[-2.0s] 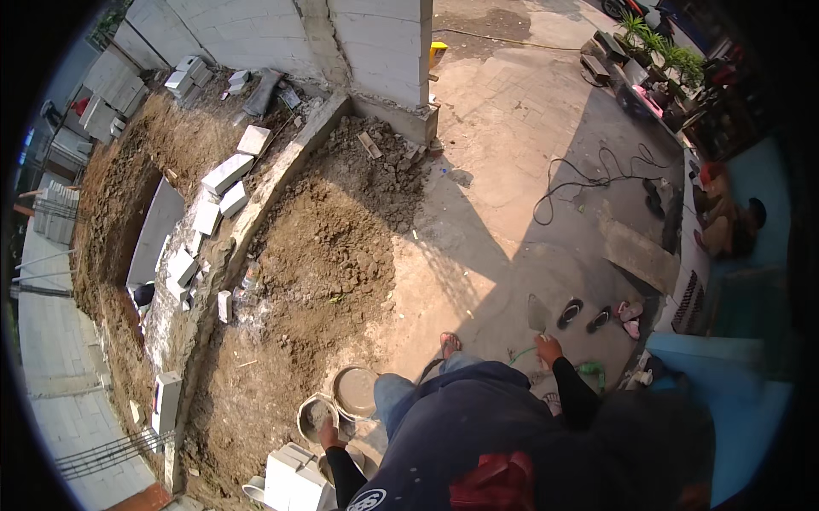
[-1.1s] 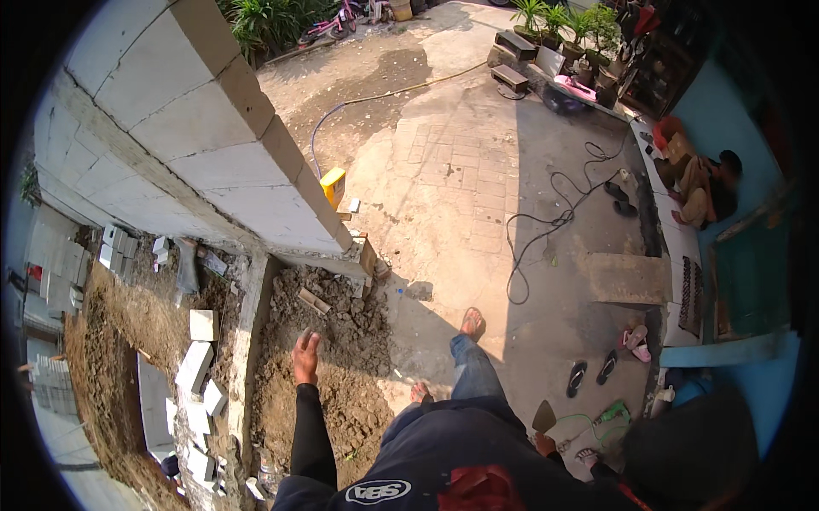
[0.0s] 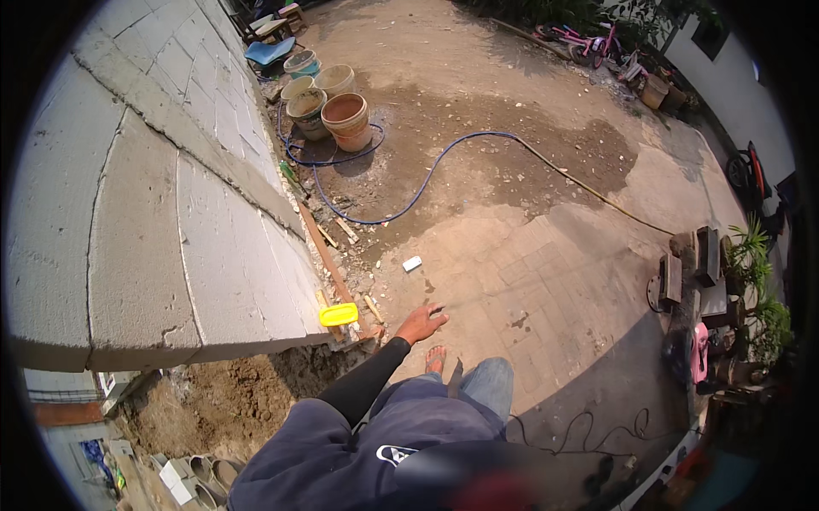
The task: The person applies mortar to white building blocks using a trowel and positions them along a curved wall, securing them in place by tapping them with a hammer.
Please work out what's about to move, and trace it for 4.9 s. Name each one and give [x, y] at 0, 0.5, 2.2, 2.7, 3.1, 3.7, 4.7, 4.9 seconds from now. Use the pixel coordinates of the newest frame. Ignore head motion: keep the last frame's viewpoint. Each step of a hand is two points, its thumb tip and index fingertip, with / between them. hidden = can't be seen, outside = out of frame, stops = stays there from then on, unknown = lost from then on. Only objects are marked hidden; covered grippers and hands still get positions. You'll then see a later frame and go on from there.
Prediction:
steel trowel with wooden handle: [544, 421] [596, 325] [462, 53] [440, 28] hidden hidden [415, 35] [406, 35]
left hand: [445, 318]/[440, 306] [390, 320]/[383, 326] [324, 99]/[324, 108] [310, 94]/[309, 100] [308, 116]/[308, 117] [310, 119]/[308, 123] [298, 91]/[290, 91] [320, 99]/[314, 101]
right hand: [523, 453]/[517, 455] [598, 331]/[595, 338] [467, 53]/[473, 55] [445, 26]/[450, 26] [471, 13]/[473, 19] [474, 17]/[479, 21] [422, 30]/[425, 34] [415, 32]/[419, 32]

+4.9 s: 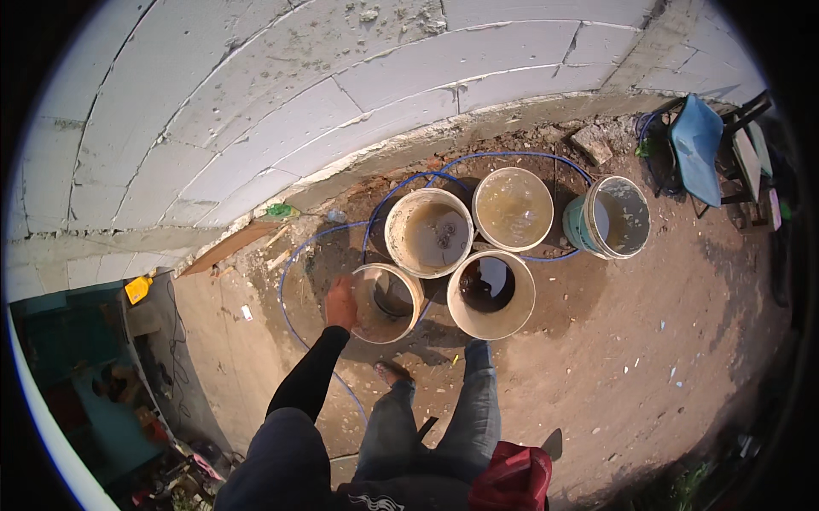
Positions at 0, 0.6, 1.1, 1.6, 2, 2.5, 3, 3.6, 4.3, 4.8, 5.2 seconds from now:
steel trowel with wooden handle: [552, 448] [453, 326] [315, 284] [199, 278] [198, 305] [194, 326] [176, 335] [168, 307] [144, 151] [144, 123] [157, 114]
left hand: [347, 293]/[354, 278] [301, 458]/[307, 461] [353, 492]/[358, 494] [297, 467]/[303, 465] [224, 448]/[229, 451] [183, 411]/[190, 414] [149, 359]/[155, 362] [113, 248]/[116, 247] [115, 213]/[119, 215] [123, 181]/[126, 185] [127, 158]/[127, 161]
right hand: [536, 466]/[533, 471] [457, 348]/[467, 346] [322, 296]/[331, 299] [203, 287]/[212, 282] [200, 316]/[207, 316] [193, 335]/[198, 339] [175, 341]/[175, 351] [161, 319]/[165, 319] [137, 163]/[144, 160] [137, 131]/[142, 129] [154, 118]/[158, 116]

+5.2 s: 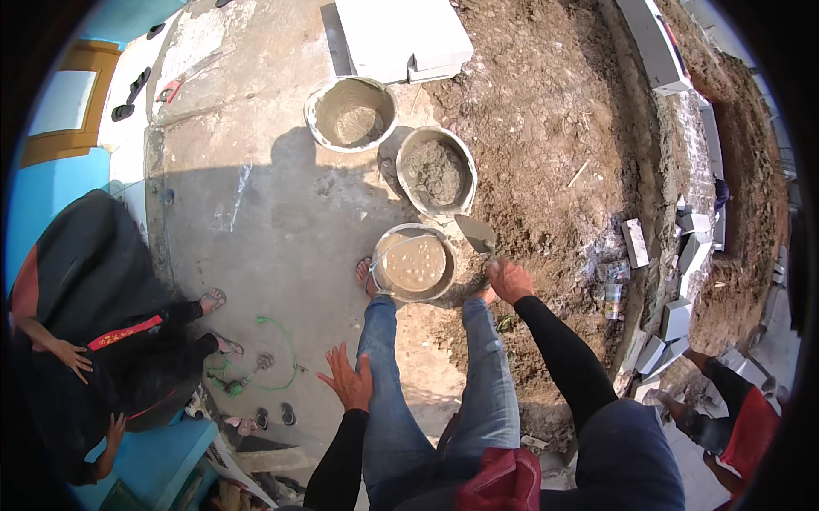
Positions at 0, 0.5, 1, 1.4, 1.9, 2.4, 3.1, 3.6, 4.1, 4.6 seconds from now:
steel trowel with wooden handle: [479, 238] [447, 200] [450, 199] [437, 200] [442, 208] [576, 266] [655, 226] [683, 196] [667, 177] [670, 209]
left hand: [366, 358]/[342, 345] [378, 356]/[351, 336] [377, 349]/[353, 331] [379, 355]/[356, 337] [380, 350]/[354, 332] [469, 326]/[449, 297] [632, 322]/[625, 289] [647, 304]/[644, 268] [643, 306]/[645, 274] [645, 309]/[645, 278]
right hand: [490, 268]/[502, 270] [447, 211]/[456, 216] [463, 214]/[475, 220] [439, 212]/[452, 217] [453, 228]/[455, 237] [573, 294]/[563, 305] [652, 246]/[642, 261] [672, 208]/[674, 214] [661, 183]/[652, 191] [666, 219]/[656, 225]

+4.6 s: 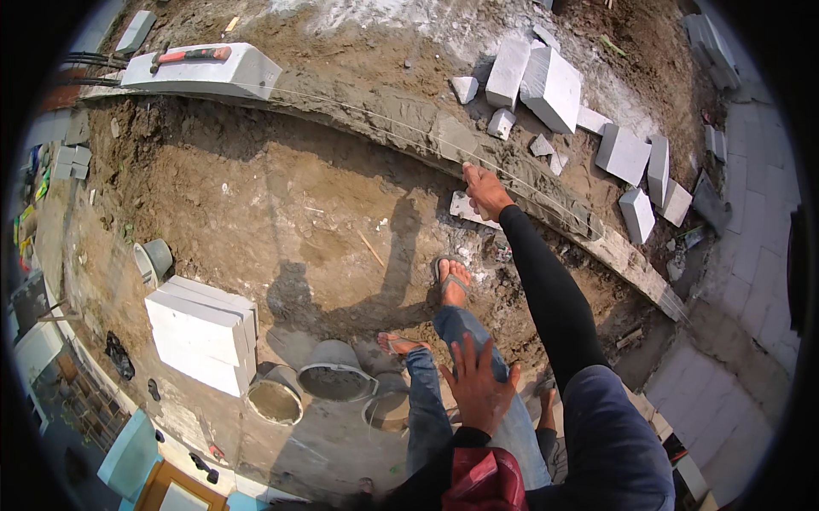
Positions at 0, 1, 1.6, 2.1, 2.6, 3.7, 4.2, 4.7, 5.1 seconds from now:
steel trowel with wooden handle: [456, 144] [431, 162] [544, 205] [505, 231] hidden [501, 215] [508, 247] [582, 285] [585, 305]
left hand: [514, 370]/[488, 341] [510, 365]/[483, 339] [511, 354]/[486, 330] [520, 326]/[493, 303] [365, 468]/[363, 468] [426, 451]/[429, 445] [414, 442]/[417, 429] [402, 453]/[402, 444] [385, 450]/[382, 445]
right hand: [465, 167]/[467, 187] [448, 188]/[464, 187] [553, 230]/[565, 224] [546, 261]/[548, 243] [493, 267]/[506, 256] [574, 265]/[583, 270] [540, 287]/[551, 277] [588, 314]/[596, 304] [585, 346]/[598, 336]

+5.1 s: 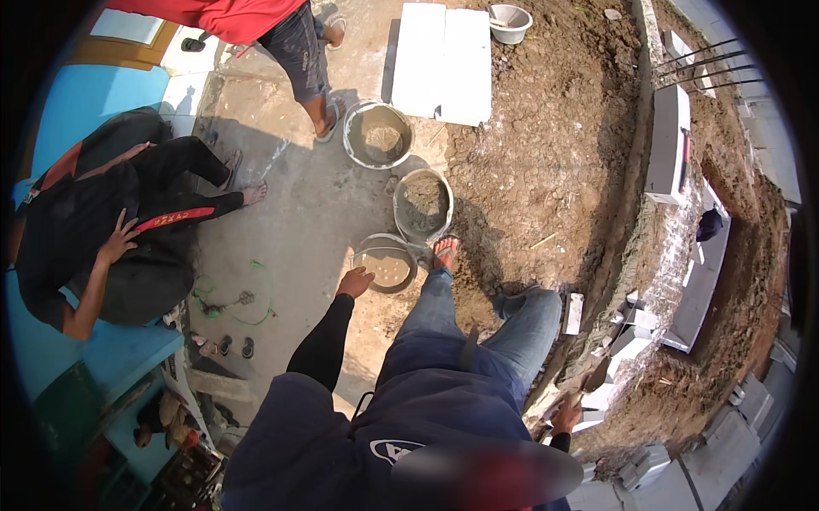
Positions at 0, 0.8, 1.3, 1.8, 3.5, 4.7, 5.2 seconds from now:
steel trowel with wooden handle: [592, 379] [592, 318] [599, 299] [591, 307] [609, 304] [561, 197] [580, 316]
gray bucket of smooth tan mortar: [385, 264] [378, 261] [390, 264] [482, 217] [573, 172] stops
left hand: [374, 275]/[363, 266] [368, 297]/[356, 295] [380, 301]/[366, 301] [470, 261]/[454, 257] [324, 316]/[322, 307] [344, 365]/[345, 365] [291, 277]/[288, 273]
right hand: [570, 392]/[567, 398] [562, 339]/[564, 344] [571, 323]/[572, 330] [559, 315]/[559, 322] [577, 309]/[584, 314] [537, 232]/[552, 230] [545, 328]/[556, 333]

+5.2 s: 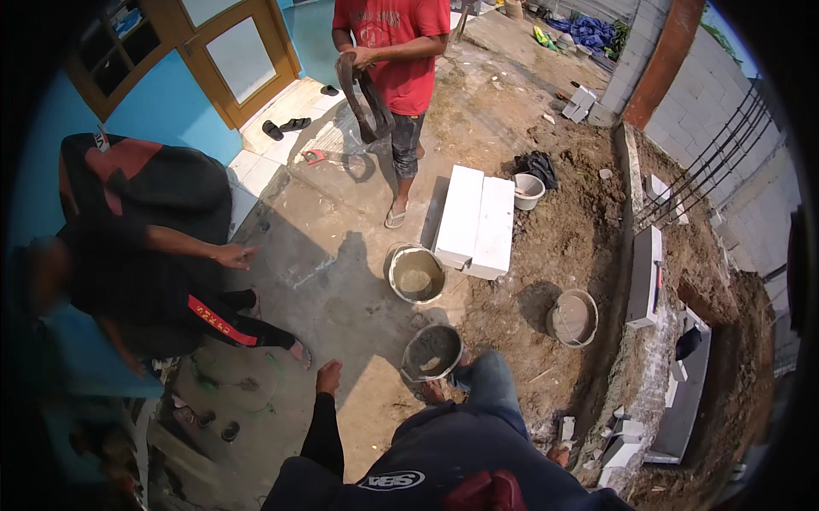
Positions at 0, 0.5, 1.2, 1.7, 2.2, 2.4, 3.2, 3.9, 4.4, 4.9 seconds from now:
steel trowel with wooden handle: [580, 429] [579, 397] [614, 345] [633, 308] [645, 331] [599, 317] [515, 165] [490, 169] [480, 164] hidden
large white building block: [461, 212] [461, 212] [461, 212] [461, 212] [461, 212] [461, 212] [461, 212] [474, 226] stops
left hand: [337, 368]/[330, 366] [381, 459]/[380, 458] [467, 321]/[450, 306] [462, 354]/[445, 362] [439, 263]/[430, 272] [433, 255]/[425, 269] [457, 277]/[469, 296] [454, 261]/[462, 279] [449, 257]/[454, 268] [441, 253]/[443, 265]
right hand: [550, 441]/[559, 447] [573, 400]/[583, 405] [620, 315]/[621, 324] [627, 317]/[626, 328] [616, 352]/[625, 362] [599, 331]/[605, 336] [520, 189]/[524, 189] [479, 165]/[476, 164] [481, 169]/[480, 166] [473, 175]/[474, 170]

